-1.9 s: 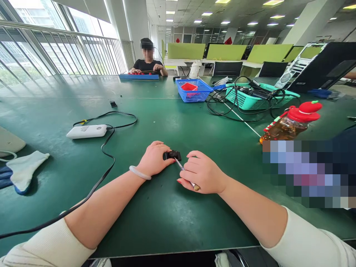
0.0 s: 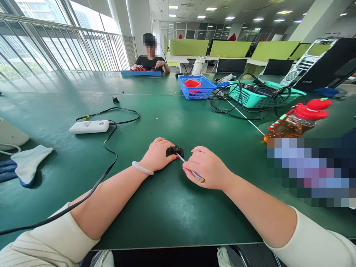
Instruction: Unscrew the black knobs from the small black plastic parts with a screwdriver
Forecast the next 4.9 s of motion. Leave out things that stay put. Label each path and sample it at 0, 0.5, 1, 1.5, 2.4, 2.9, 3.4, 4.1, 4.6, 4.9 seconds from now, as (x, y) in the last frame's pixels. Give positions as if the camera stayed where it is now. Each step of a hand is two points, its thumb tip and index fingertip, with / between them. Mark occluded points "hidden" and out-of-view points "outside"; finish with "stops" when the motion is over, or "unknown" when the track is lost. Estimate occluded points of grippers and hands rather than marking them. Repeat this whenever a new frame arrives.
small screwdriver: (190, 168) (192, 167) (192, 166) (192, 165) (196, 160) (201, 149) (200, 144) (200, 144) (201, 146) (200, 154)
right hand: (186, 167)/(188, 172) (187, 166)/(188, 170) (188, 164)/(188, 170) (188, 164)/(188, 169) (193, 158)/(191, 165) (199, 141)/(198, 152) (197, 141)/(199, 143) (197, 143)/(198, 143) (197, 141)/(200, 147) (194, 149)/(196, 158)

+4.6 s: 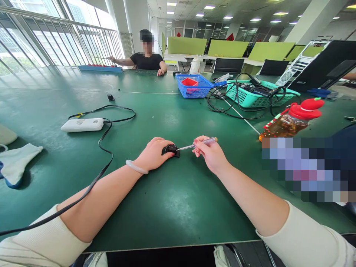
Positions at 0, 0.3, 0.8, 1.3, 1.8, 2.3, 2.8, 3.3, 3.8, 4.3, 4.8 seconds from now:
small screwdriver: (196, 145) (196, 153) (190, 164) (189, 166) (189, 165) (191, 162) (197, 145) (195, 145) (204, 140) (197, 151) (191, 161)
black knob with metal contacts: hidden hidden hidden hidden hidden (175, 146) (179, 142) (178, 141) (182, 144) stops
right hand: (193, 140)/(196, 146) (189, 148)/(191, 157) (182, 166)/(185, 169) (181, 167)/(184, 170) (180, 164)/(184, 168) (184, 160)/(186, 166) (189, 145)/(192, 148) (189, 145)/(190, 146) (202, 133)/(204, 138) (191, 147)/(193, 155) (188, 162)/(188, 165)

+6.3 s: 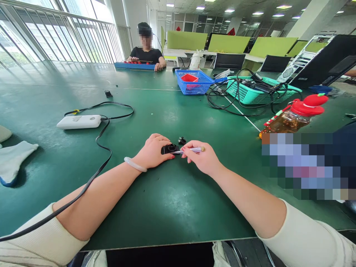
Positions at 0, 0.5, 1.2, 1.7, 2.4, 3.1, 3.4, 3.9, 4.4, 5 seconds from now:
small screwdriver: (188, 151) (194, 149) (194, 148) (202, 139) (196, 141) (201, 138) stops
small black plastic housing: (170, 149) (170, 150) (170, 147) (170, 148) (168, 149) (170, 182) (101, 185) (37, 172) (37, 172) (50, 171)
black knob with metal contacts: (182, 141) (182, 141) (182, 141) (182, 141) (176, 146) hidden hidden hidden hidden hidden
left hand: (174, 157)/(173, 147) (174, 155)/(173, 149) (173, 149)/(177, 138) (161, 143)/(167, 141) (170, 153)/(174, 143) (172, 177)/(173, 176) (113, 181)/(115, 176) unknown
right hand: (182, 148)/(183, 154) (191, 148)/(191, 153) (191, 146)/(190, 150) (200, 132)/(198, 139) (195, 137)/(193, 141) (202, 133)/(199, 137) (202, 133)/(199, 137) (202, 133)/(200, 137) (200, 134)/(198, 138) (200, 135)/(198, 139)

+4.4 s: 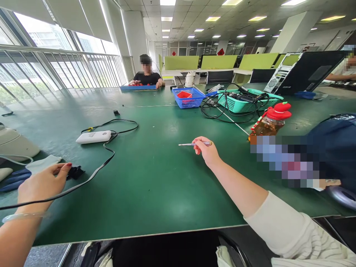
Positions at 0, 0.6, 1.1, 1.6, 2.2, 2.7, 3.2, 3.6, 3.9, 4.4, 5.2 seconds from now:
small screwdriver: (195, 144) (194, 145) (194, 145) (195, 144) (195, 145) (194, 144) (188, 144) (189, 155) (187, 164) (184, 170) (184, 169)
small black plastic housing: (74, 173) (80, 173) (78, 177) (79, 177) (81, 176) (155, 193) (177, 154) (173, 154) stops
right hand: (194, 141)/(193, 144) (193, 141)/(192, 145) (193, 141)/(192, 145) (194, 141)/(193, 145) (194, 141)/(192, 145) (192, 141)/(191, 144) (185, 148)/(184, 145) (185, 155)/(186, 160) (177, 168)/(183, 168) (179, 169)/(183, 173) (178, 169)/(183, 171)

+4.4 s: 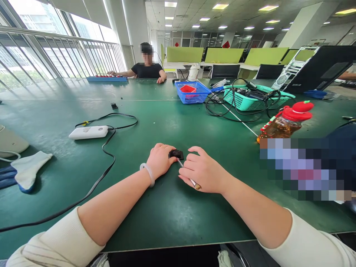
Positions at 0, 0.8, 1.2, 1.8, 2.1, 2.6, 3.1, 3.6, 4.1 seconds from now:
small screwdriver: (189, 174) (189, 173) (193, 162) (196, 160) (195, 161) (197, 160) (200, 149) (201, 146) (199, 146)
left hand: (175, 157)/(176, 152) (176, 157)/(176, 152) (177, 157)/(177, 152) (178, 157)/(177, 152) (178, 157)/(177, 152) (178, 157)/(176, 152) (178, 158)/(176, 152) (180, 160)/(179, 154) (182, 162)/(181, 155)
right hand: (183, 173)/(187, 178) (181, 173)/(186, 176) (185, 162)/(187, 167) (191, 158)/(194, 162) (190, 159)/(192, 163) (192, 158)/(194, 163) (197, 139)/(195, 150) (199, 138)/(200, 143) (196, 141)/(200, 142)

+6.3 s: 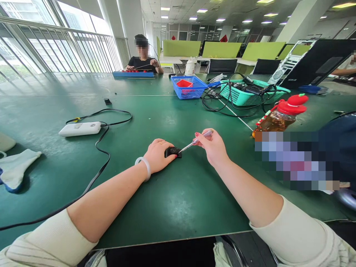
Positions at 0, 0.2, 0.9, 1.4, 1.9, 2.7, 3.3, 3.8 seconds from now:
small screwdriver: (196, 142) (197, 140) (195, 140) (195, 140) (194, 141) (194, 142) (195, 142) (191, 152)
right hand: (195, 132)/(203, 135) (198, 130)/(205, 133) (197, 133)/(204, 130) (196, 130)/(203, 131) (194, 133)/(201, 134) (194, 133)/(199, 136) (195, 131)/(200, 135) (183, 152)/(184, 153)

